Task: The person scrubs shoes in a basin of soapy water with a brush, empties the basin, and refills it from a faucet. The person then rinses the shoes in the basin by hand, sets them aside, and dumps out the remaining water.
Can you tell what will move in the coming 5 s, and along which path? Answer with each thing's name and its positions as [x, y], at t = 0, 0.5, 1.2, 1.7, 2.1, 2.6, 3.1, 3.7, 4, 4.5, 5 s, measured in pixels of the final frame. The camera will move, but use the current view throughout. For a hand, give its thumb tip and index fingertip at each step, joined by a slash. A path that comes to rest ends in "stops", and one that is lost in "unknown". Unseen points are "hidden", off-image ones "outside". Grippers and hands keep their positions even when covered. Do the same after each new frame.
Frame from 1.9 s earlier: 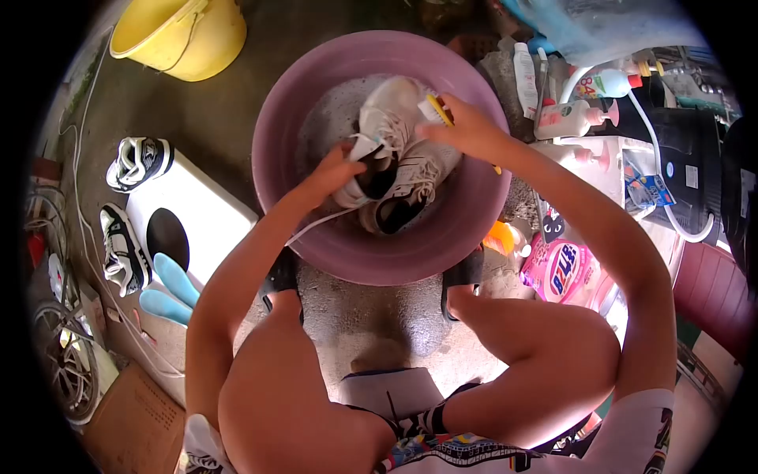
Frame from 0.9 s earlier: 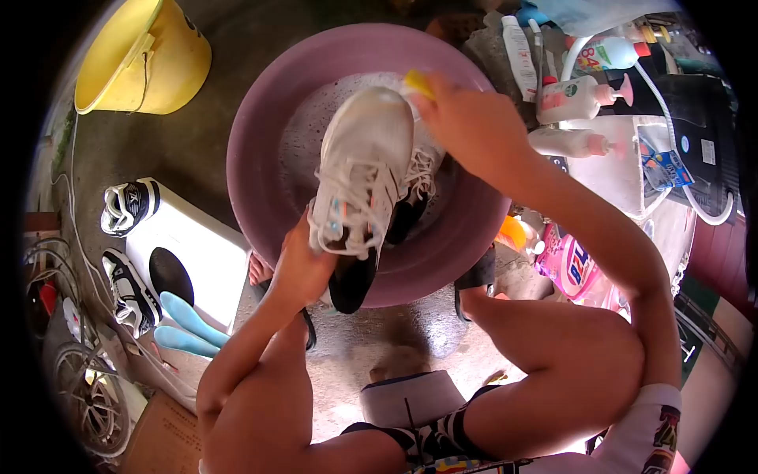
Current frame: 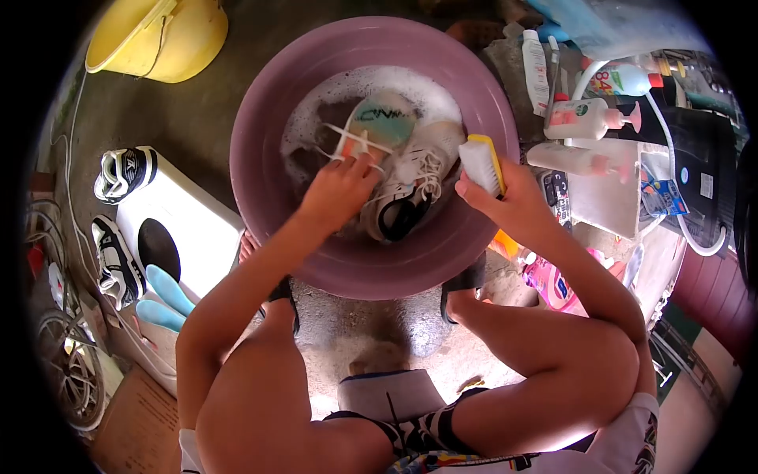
white sneaker with multicolored sole: [373, 133] [363, 142] [343, 140] [345, 134] [346, 140] [347, 155] [369, 123] [340, 143] [344, 144] [341, 141] [351, 138]
yellow scrub brush with white bristles: [481, 166] [478, 160] [483, 166] [474, 172] [473, 178] [480, 177] [500, 184] [501, 211] [509, 206] [522, 212] [536, 207]
left hand: [367, 208]/[372, 171] [367, 163]/[375, 126] [349, 169]/[340, 121] [347, 152]/[341, 103] [351, 156]/[347, 109] [349, 143]/[332, 103] [385, 121]/[357, 87] [372, 115]/[358, 88] [384, 112]/[366, 84] [379, 110]/[369, 84] [384, 122]/[377, 97]
right hand: [459, 187]/[463, 174] [460, 177]/[469, 169] [466, 181]/[470, 170] [459, 185]/[463, 177] [456, 194]/[461, 186] [462, 196]/[469, 184] [491, 196]/[491, 177] [491, 226]/[485, 209] [496, 220]/[493, 213] [508, 224]/[505, 219] [520, 216]/[517, 209]

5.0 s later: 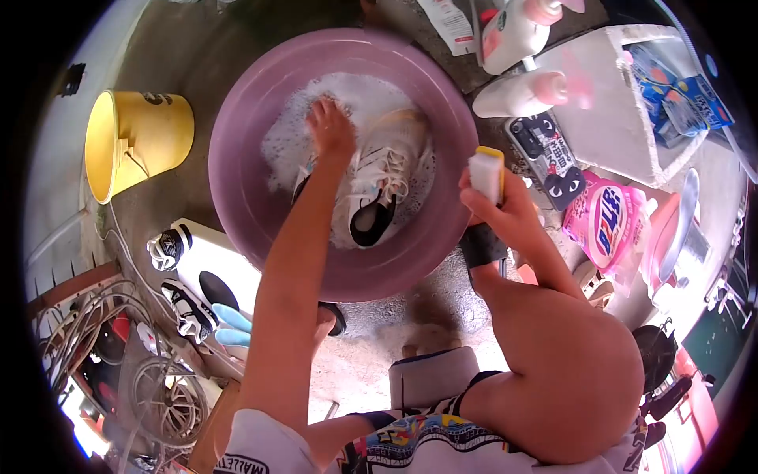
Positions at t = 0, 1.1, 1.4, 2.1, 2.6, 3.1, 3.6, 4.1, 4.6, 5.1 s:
yellow scrub brush with white bristles: [487, 175] [468, 184] [450, 179] [440, 183] stops
left hand: [344, 125]/[327, 106] [381, 128]/[367, 110] [383, 129]/[368, 113] [381, 152]/[372, 142] [379, 149]/[374, 133] [380, 153]/[378, 134] [378, 160]/[379, 141] [341, 145]/[331, 123] [343, 142]/[333, 124] [341, 149]/[331, 131]
right hand: [462, 196]/[463, 185] [442, 204]/[448, 196] [430, 205]/[434, 186] [423, 207]/[426, 174] [422, 206]/[426, 171] [422, 200]/[428, 164] [422, 204]/[426, 171] [426, 198]/[429, 165] [425, 206]/[426, 174] [429, 203]/[434, 181]

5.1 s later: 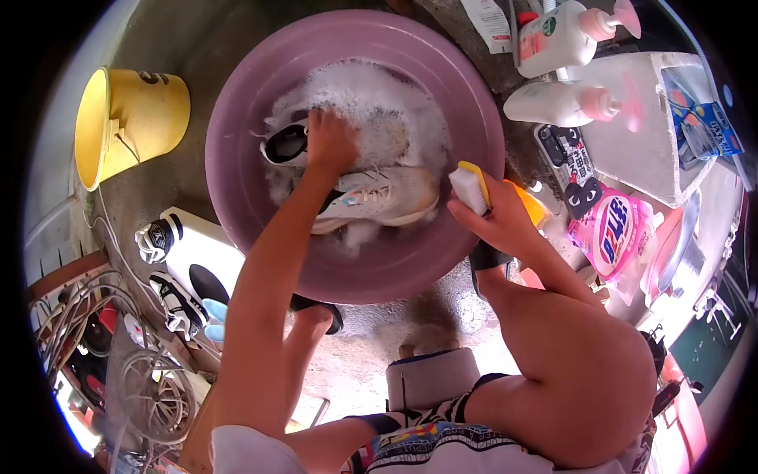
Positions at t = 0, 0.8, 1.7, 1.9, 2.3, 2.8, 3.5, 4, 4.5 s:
white sneaker with multicolored sole: [338, 140] [336, 143] [328, 153] [323, 153] [328, 147] [290, 163] [297, 162] [287, 175] [241, 148]
yellow scrub brush with white bristles: [470, 187] [472, 191] [473, 193] [470, 195] [497, 199] [494, 202] [493, 204] [491, 206] [496, 224]
left hand: [350, 142]/[340, 122] [411, 131]/[391, 97] [413, 144]/[394, 107] [397, 157]/[391, 108] [395, 150]/[365, 108] [228, 170]/[223, 159] [253, 220]/[260, 200] [246, 230]/[254, 209] [143, 195]/[156, 170]
right hand: [454, 207]/[459, 184] [452, 213]/[457, 179] [452, 211]/[456, 174] [459, 217]/[463, 180] [477, 218]/[479, 189] [475, 222]/[476, 188] [470, 228]/[472, 212] [468, 225]/[472, 213] [450, 247]/[466, 208]

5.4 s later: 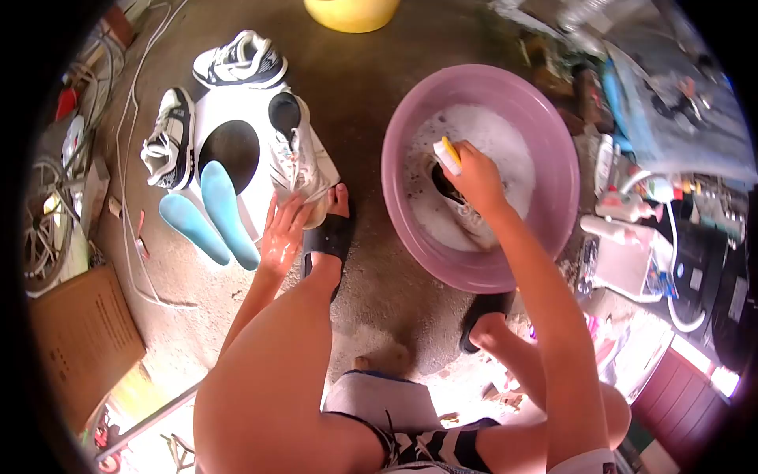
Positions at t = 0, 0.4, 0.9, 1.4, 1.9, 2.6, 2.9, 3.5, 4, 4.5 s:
white sneaker with multicolored sole: [464, 204] [462, 197] [511, 122] [524, 115] [447, 102] [229, 153] [250, 147] [236, 156] [236, 146] [236, 146]
yellow scrub brush with white bristles: [448, 155] [452, 155] [610, 180] [641, 139] [571, 217] [544, 207] [504, 222] [447, 281] [554, 209] [599, 186]
round pink plastic basin: [480, 178] [480, 178] [480, 178] [480, 178] [480, 178] [480, 178] [480, 178] [485, 177] [491, 143] [516, 127]
left hand: [296, 220]/[303, 201] [296, 232]/[292, 202] [275, 197]/[280, 182] [447, 148]/[465, 127] [413, 143]/[412, 60] [218, 163]/[231, 158] [232, 156]/[247, 155] [208, 158]/[203, 152] [212, 164]/[207, 149] [207, 173]/[216, 163]
right hand: [448, 168]/[452, 150] [449, 161]/[448, 144] [566, 132]/[583, 136] [588, 86]/[603, 89] [542, 198]/[551, 197] [511, 194]/[521, 190] [484, 222]/[497, 211] [449, 290]/[451, 267] [546, 218]/[537, 170] [613, 163]/[604, 143]

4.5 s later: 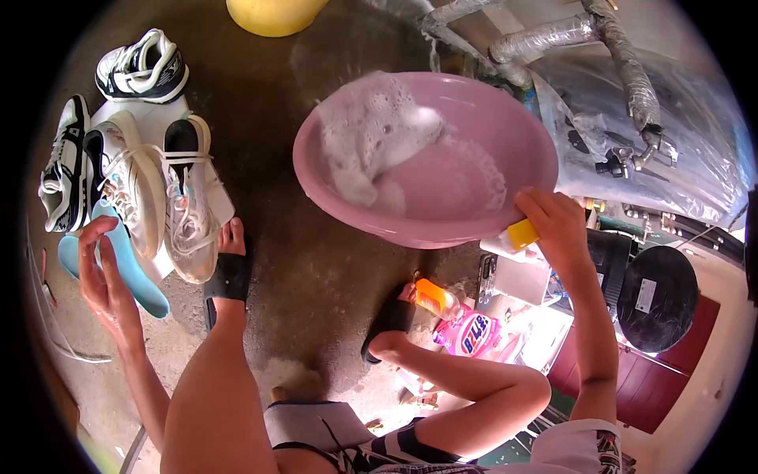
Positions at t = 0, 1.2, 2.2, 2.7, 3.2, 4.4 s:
yellow scrub brush with white bristles: [512, 238] [486, 236] [501, 249] [506, 257] [704, 163] [652, 324]
round pink plastic basin: [424, 159] [382, 141] [409, 159] [392, 159] stops
metal faucet handle: [656, 145] [656, 145] [656, 145] [656, 145] [660, 144] [642, 165]
left hand: [101, 240]/[109, 224] [102, 252]/[108, 241] [107, 269]/[114, 263] [140, 258]/[148, 251] [199, 227]/[210, 222] [277, 227]/[285, 217]
right hand: [528, 216]/[524, 199] [503, 162]/[488, 147] [522, 236]/[510, 225] [525, 252]/[522, 240] [677, 157]/[684, 144] [612, 307]/[608, 285]

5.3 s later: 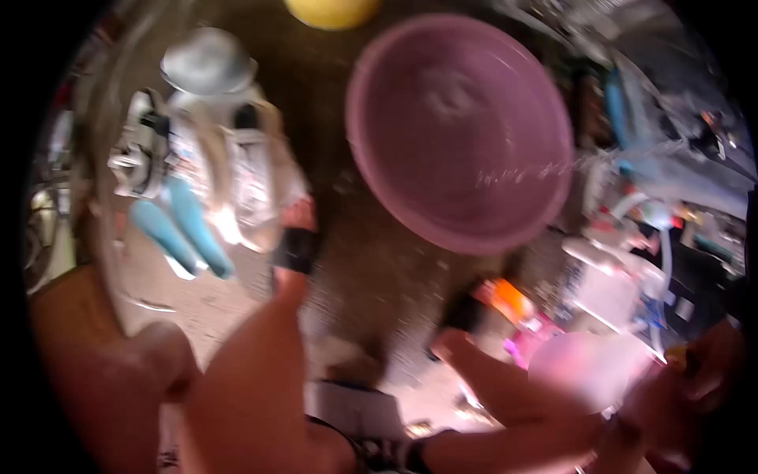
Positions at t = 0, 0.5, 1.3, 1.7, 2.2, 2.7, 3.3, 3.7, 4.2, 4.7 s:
white sneaker with multicolored sole: [258, 175] [260, 174] [413, 168] [517, 38] [564, 150] [462, 144] stops
white sneaker with multicolored sole: [201, 160] [201, 160] [507, 84] [494, 101] [479, 120] [455, 96] stops
yellow scrub brush with white bristles: [526, 282] [476, 262] [519, 255] [532, 249] [539, 262] [554, 279] [596, 156] [553, 172] [538, 172] [549, 188]
round pink plastic basin: [459, 133] [464, 133] [497, 139] [496, 139] [472, 158] [492, 142] [490, 147] [479, 143] [477, 143] [481, 148]
left hand: [300, 195]/[302, 168] [281, 160]/[264, 137] [522, 89]/[519, 52] unknown
right hand: [691, 347]/[692, 306] [483, 269]/[488, 239] [509, 267]/[521, 243] [522, 264]/[538, 238] [526, 266]/[541, 244] [548, 299]/[556, 263] [581, 156]/[575, 164] [548, 164]/[546, 177] [545, 173]/[546, 186] [544, 186]/[543, 199]

